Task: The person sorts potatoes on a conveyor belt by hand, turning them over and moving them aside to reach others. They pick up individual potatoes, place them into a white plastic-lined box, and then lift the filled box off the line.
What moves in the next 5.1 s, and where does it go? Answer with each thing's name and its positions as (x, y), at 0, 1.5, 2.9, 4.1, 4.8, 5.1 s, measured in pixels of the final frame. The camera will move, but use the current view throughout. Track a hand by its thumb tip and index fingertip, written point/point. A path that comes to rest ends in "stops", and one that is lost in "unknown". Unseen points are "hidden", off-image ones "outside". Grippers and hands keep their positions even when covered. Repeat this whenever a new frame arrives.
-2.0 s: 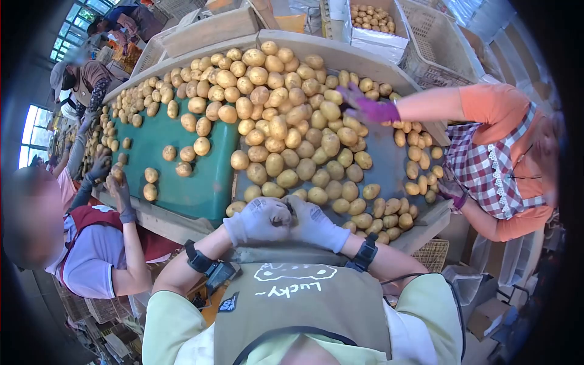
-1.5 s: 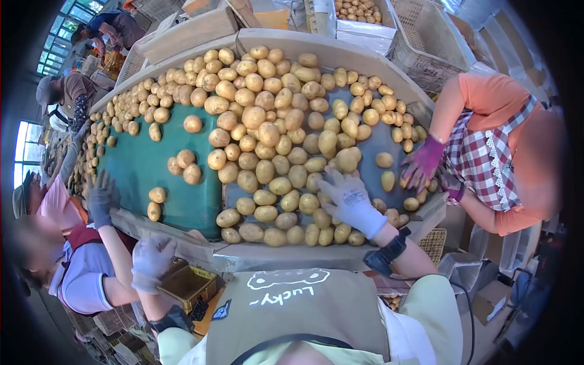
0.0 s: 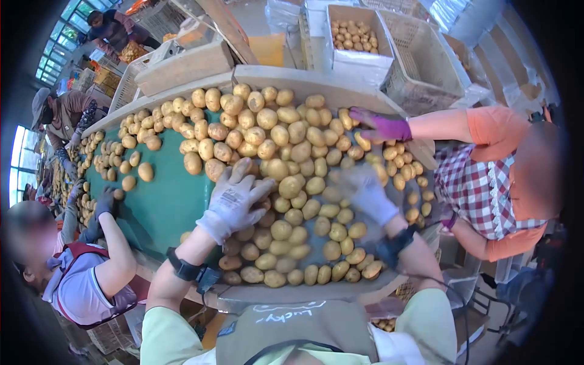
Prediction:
left hand: (261, 210)/(273, 182) (294, 220)/(296, 214) (263, 233)/(267, 210) (241, 234)/(239, 218) (241, 227)/(238, 212) (239, 231)/(237, 214)
right hand: (339, 193)/(338, 182) (305, 238)/(294, 213) (308, 174)/(318, 149) (307, 132)/(314, 118) (266, 130)/(270, 112) (266, 156)/(272, 143)

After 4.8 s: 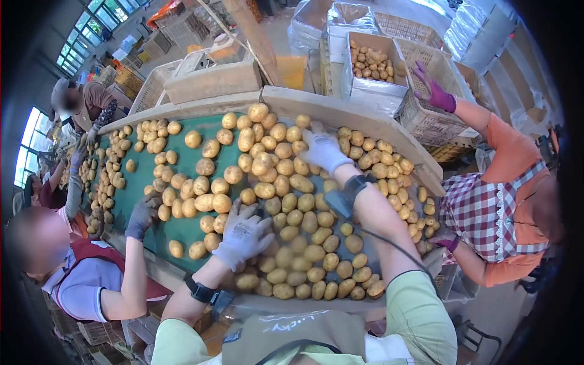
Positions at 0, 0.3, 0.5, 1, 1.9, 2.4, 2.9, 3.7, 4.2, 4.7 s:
left hand: (270, 235)/(269, 221) (268, 239)/(267, 223) (265, 237)/(265, 221) (260, 245)/(263, 225) (241, 260)/(243, 243) (248, 258)/(246, 238) (248, 260)/(245, 242) (239, 270)/(236, 252) (263, 251)/(270, 231) (256, 267)/(265, 245)
right hand: (299, 149)/(303, 133) (298, 173)/(303, 161) (320, 168)/(319, 149) (356, 233)/(354, 211) (306, 235)/(302, 229) (307, 233)/(290, 212) (317, 193)/(338, 151) (298, 237)/(296, 213) (341, 195)/(355, 176) (331, 296)/(339, 274)

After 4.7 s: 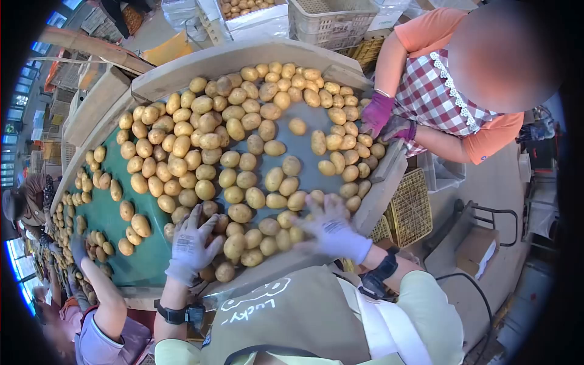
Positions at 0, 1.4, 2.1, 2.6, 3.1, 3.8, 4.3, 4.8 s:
yellow potato: hidden hidden hidden hidden hidden (169, 122) (68, 53) hidden
left hand: (220, 241)/(216, 215) (218, 246)/(212, 222) (215, 247)/(211, 225) (214, 246)/(208, 227) (211, 249)/(205, 230) (208, 247)/(202, 229) (206, 248)/(200, 231) (186, 232)/(181, 207)
right hand: (304, 233)/(300, 207) (298, 191)/(281, 167) (312, 228)/(303, 206) (324, 152)/(327, 144) (210, 76)/(211, 57) (172, 131)/(166, 106) (76, 76)/(72, 30) (255, 173)/(250, 152)

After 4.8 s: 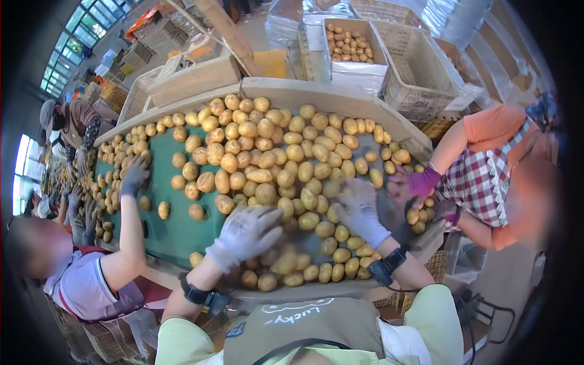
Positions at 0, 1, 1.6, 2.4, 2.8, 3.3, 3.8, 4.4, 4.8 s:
left hand: (278, 233)/(280, 211) (277, 229)/(276, 211) (277, 225)/(275, 206) (276, 226)/(273, 206) (277, 225)/(273, 205) (273, 229)/(270, 208) (274, 229)/(272, 208) (277, 227)/(274, 206) (270, 232)/(265, 220)
right hand: (338, 208)/(341, 190) (335, 140)/(337, 124) (317, 181)/(325, 164) (293, 168)/(301, 151) (278, 131)/(274, 116) (312, 166)/(306, 153) (324, 140)/(315, 125) (324, 132)/(324, 111) (324, 195)/(313, 173)

